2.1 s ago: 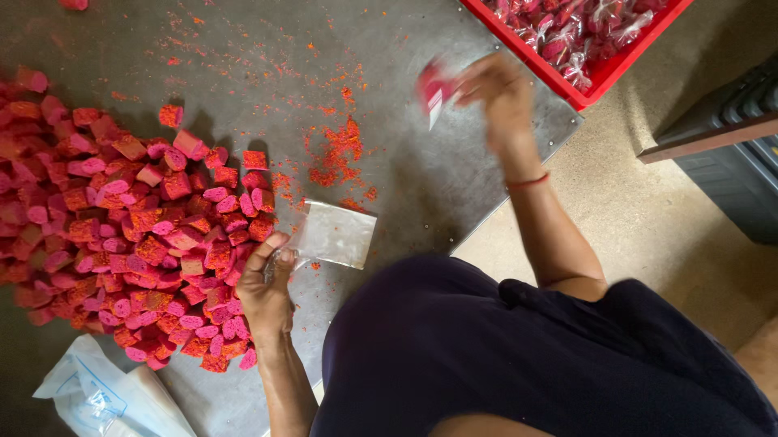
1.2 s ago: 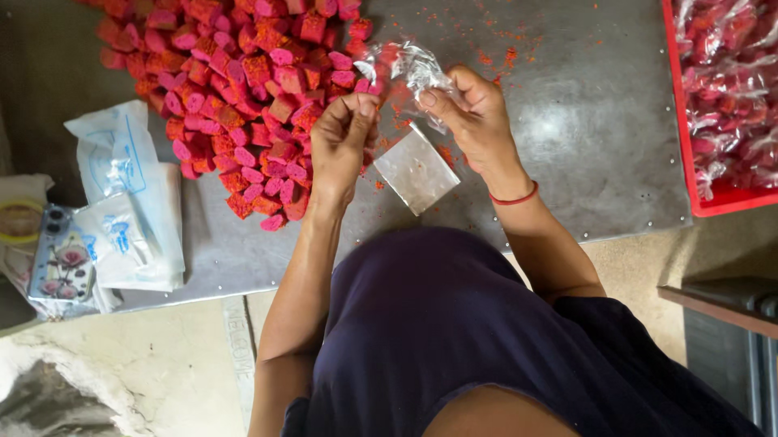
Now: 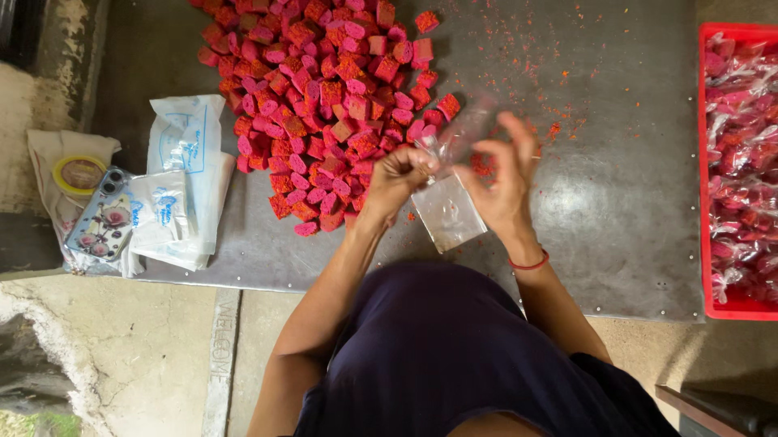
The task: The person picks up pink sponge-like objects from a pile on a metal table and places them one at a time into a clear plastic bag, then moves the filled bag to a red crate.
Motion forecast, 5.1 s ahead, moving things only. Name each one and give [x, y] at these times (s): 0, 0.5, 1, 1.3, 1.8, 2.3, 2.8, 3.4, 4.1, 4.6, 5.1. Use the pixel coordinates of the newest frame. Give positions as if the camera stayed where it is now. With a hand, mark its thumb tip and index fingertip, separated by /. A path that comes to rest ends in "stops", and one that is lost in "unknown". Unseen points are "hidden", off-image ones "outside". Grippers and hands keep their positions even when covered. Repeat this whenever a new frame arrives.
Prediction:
small clear plastic bag: [456, 136] [317, 188] [352, 195] [354, 188] [361, 168] [372, 163] [360, 156] [403, 158] [356, 120] [350, 113] [350, 117]
handful of pink sponge-like pieces: hidden [450, 122] [442, 138] [418, 137] [432, 113] [427, 122] [432, 148] [417, 156] [356, 123] [350, 115] [351, 124]
pink sponge-like piece: hidden hidden hidden hidden hidden hidden hidden hidden [435, 158] [450, 149] [351, 107]
left hand: [433, 161]/[434, 163] [335, 193]/[328, 187] [369, 190]/[347, 153] [395, 180]/[377, 142] [393, 165]/[368, 121] [409, 164]/[398, 109] [402, 166]/[407, 113] [407, 173]/[402, 129] [337, 145]/[329, 86] [337, 137]/[331, 85] [348, 140]/[333, 93]
right hand: [461, 166]/[481, 152] [442, 155]/[449, 105] [425, 144]/[434, 131] [411, 146]/[413, 124] [435, 117]/[443, 105] [451, 115]/[423, 106] [450, 141]/[436, 121] [427, 144]/[422, 127] [433, 162]/[427, 119] [449, 150]/[454, 141] [367, 107]/[353, 87]

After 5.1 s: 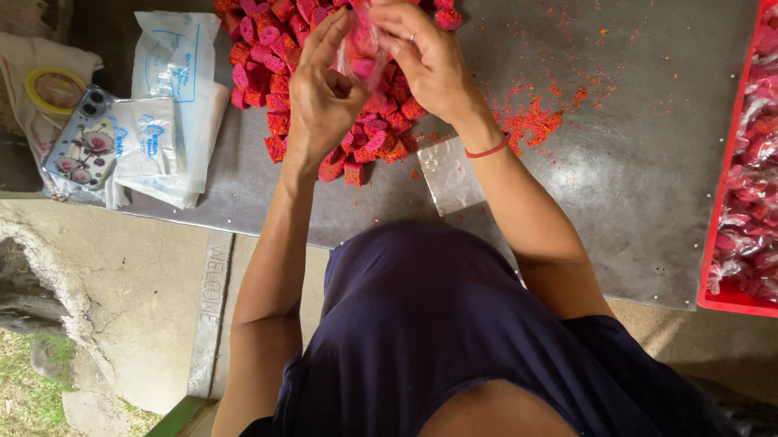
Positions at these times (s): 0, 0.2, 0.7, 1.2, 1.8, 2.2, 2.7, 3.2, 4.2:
small clear plastic bag: [362, 49] [357, 44] outside [445, 136] [462, 150] [468, 100] [493, 142] hidden hidden
handful of pink sponge-like pieces: [362, 58] [357, 49] outside [445, 148] [462, 158] [475, 152] [492, 144] hidden hidden
left hand: [357, 78]/[346, 16] [349, 74]/outside [394, 59]/[400, 55] [432, 107]/[438, 103] [450, 133]/[462, 113] [469, 85]/[462, 79] [483, 111]/[484, 111] [672, 384]/[724, 388] [431, 152]/[422, 121]
right hand: [383, 38]/[370, 11] [387, 81]/[371, 72] [482, 54]/[483, 61] [464, 110]/[464, 105] [470, 107]/[461, 106] [474, 104]/[467, 94] [524, 144]/[526, 142] [763, 225]/[766, 228] [471, 140]/[474, 139]

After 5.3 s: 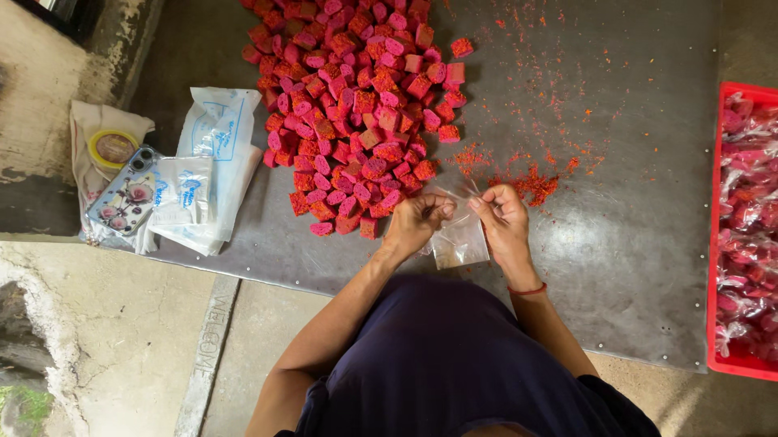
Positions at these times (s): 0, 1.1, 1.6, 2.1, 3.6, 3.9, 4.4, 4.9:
small clear plastic bag: [457, 216] [378, 228] [377, 188] [424, 132] [440, 134] [447, 125] [454, 160] [448, 136]
small clear plastic bag: hidden hidden hidden hidden hidden [420, 175] [383, 199] [390, 205]
handful of pink sponge-like pieces: [452, 83] [454, 99] [473, 100] [491, 122] [465, 127] [454, 119] [468, 172] [464, 139]
left hand: [450, 207]/[451, 209] [364, 217]/[380, 203] [378, 194]/[372, 160] [455, 140]/[459, 98] [450, 143]/[462, 106] [432, 129]/[448, 87] [445, 139]/[439, 118] [439, 116]/[437, 108]
right hand: [475, 201]/[483, 201] [450, 121]/[455, 75] [476, 97]/[478, 89] [510, 104]/[478, 108] [459, 127]/[470, 115] [481, 132]/[466, 115] [465, 139]/[460, 145] [472, 135]/[473, 135]

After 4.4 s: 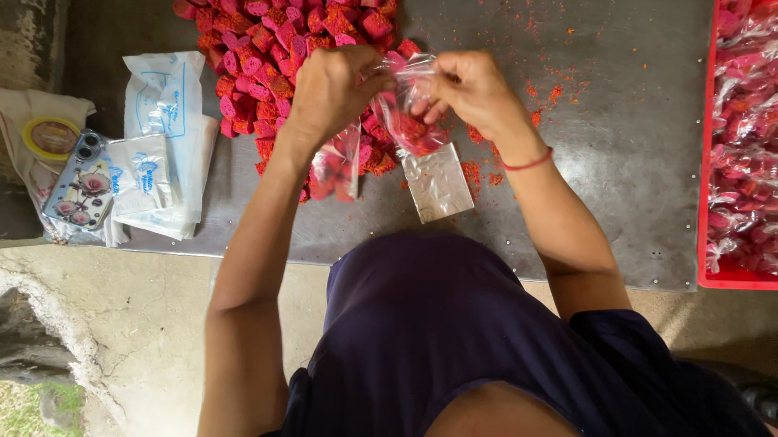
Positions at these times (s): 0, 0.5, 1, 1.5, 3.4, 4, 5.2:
small clear plastic bag: [411, 107] [396, 80] [420, 141] [431, 133] [766, 244] hidden hidden
small clear plastic bag: [337, 164] [347, 169] [357, 174] [328, 133] [399, 201] [485, 111] [353, 153]
handful of pink sponge-like pieces: [415, 125] [393, 87] [421, 144] [432, 143] hidden hidden hidden
left hand: [395, 84]/[385, 59] [380, 57]/[376, 47] [417, 119]/[424, 120] [435, 121]/[439, 109] [424, 156]/[423, 142] [478, 66]/[474, 37] [336, 165]/[342, 154]
right hand: [420, 80]/[417, 88] [424, 75]/[425, 75] [433, 121]/[425, 115] [451, 123]/[441, 114] outside [508, 94]/[499, 86] [405, 78]/[402, 41]

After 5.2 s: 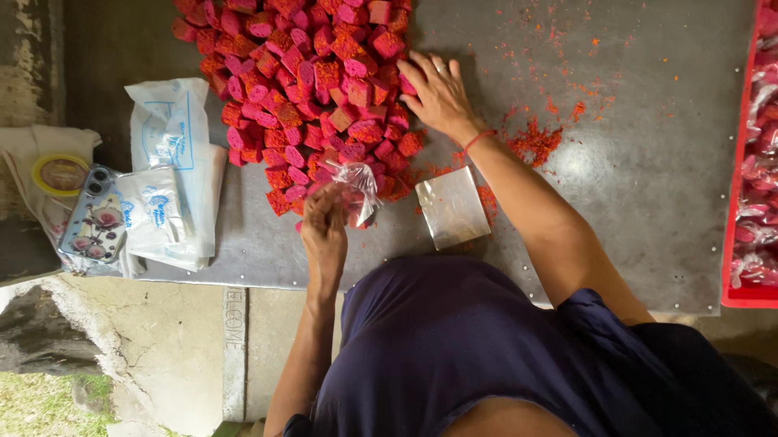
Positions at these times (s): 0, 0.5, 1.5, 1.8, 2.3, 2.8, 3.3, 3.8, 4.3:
small clear plastic bag: [354, 189] [359, 181] [384, 126] [398, 136] [393, 131] [399, 138] [397, 114] [399, 113] [391, 116]
handful of pink sponge-like pieces: [408, 83] outside [431, 135] [424, 147] [427, 142] [420, 138] [415, 102] [409, 114] [416, 131]
left hand: [337, 202]/[343, 191] [354, 199]/[349, 175] [420, 153]/[403, 105] [422, 156]/[401, 107] [405, 160]/[400, 109] [403, 154]/[393, 108] [408, 134]/[399, 80] [402, 128]/[399, 83] [409, 143]/[417, 94]
right hand: [406, 101]/[402, 64] outside [424, 130]/[416, 121] [427, 125]/[413, 127] [420, 123]/[410, 120] [415, 118]/[409, 117] [422, 112]/[411, 96] [415, 132]/[414, 120] [419, 129]/[415, 117]

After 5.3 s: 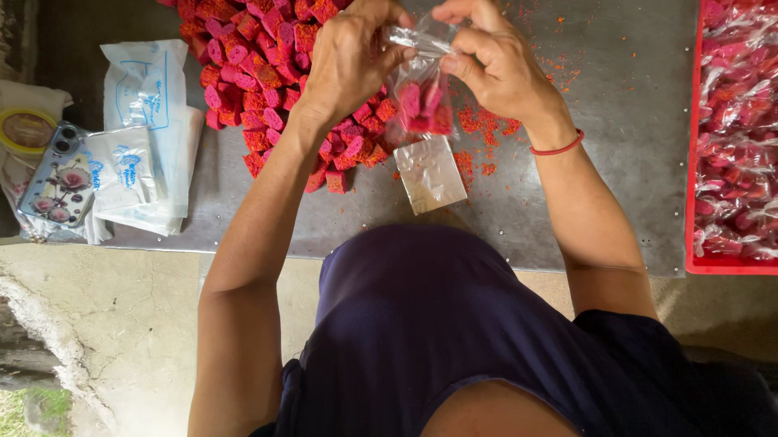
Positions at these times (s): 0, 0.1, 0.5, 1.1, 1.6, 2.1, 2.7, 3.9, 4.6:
small clear plastic bag: [421, 85] [424, 89] [424, 93] [399, 44] [441, 110] [432, 122] [528, 161] hidden hidden
small clear plastic bag: hidden hidden hidden hidden hidden hidden [418, 152] [434, 111] [420, 141]
handful of pink sponge-like pieces: [422, 108] [426, 109] [424, 115] [397, 32] [440, 115] [432, 127] [522, 166] hidden hidden
left hand: [408, 51]/[397, 25] [409, 45]/[399, 31] [406, 54]/[414, 28] [389, 49]/[388, 62] [431, 88]/[432, 75] [433, 95]/[441, 93] [434, 152]/[431, 124] [425, 80]/[428, 78] [410, 110]/[411, 105]
right hand: [444, 64]/[460, 68] [448, 57]/[474, 61] [461, 65]/[464, 75] [423, 82]/[422, 80] [442, 74]/[434, 64] [441, 105]/[448, 97] [561, 159]/[553, 156] [462, 73]/[452, 72] [462, 94]/[453, 105]

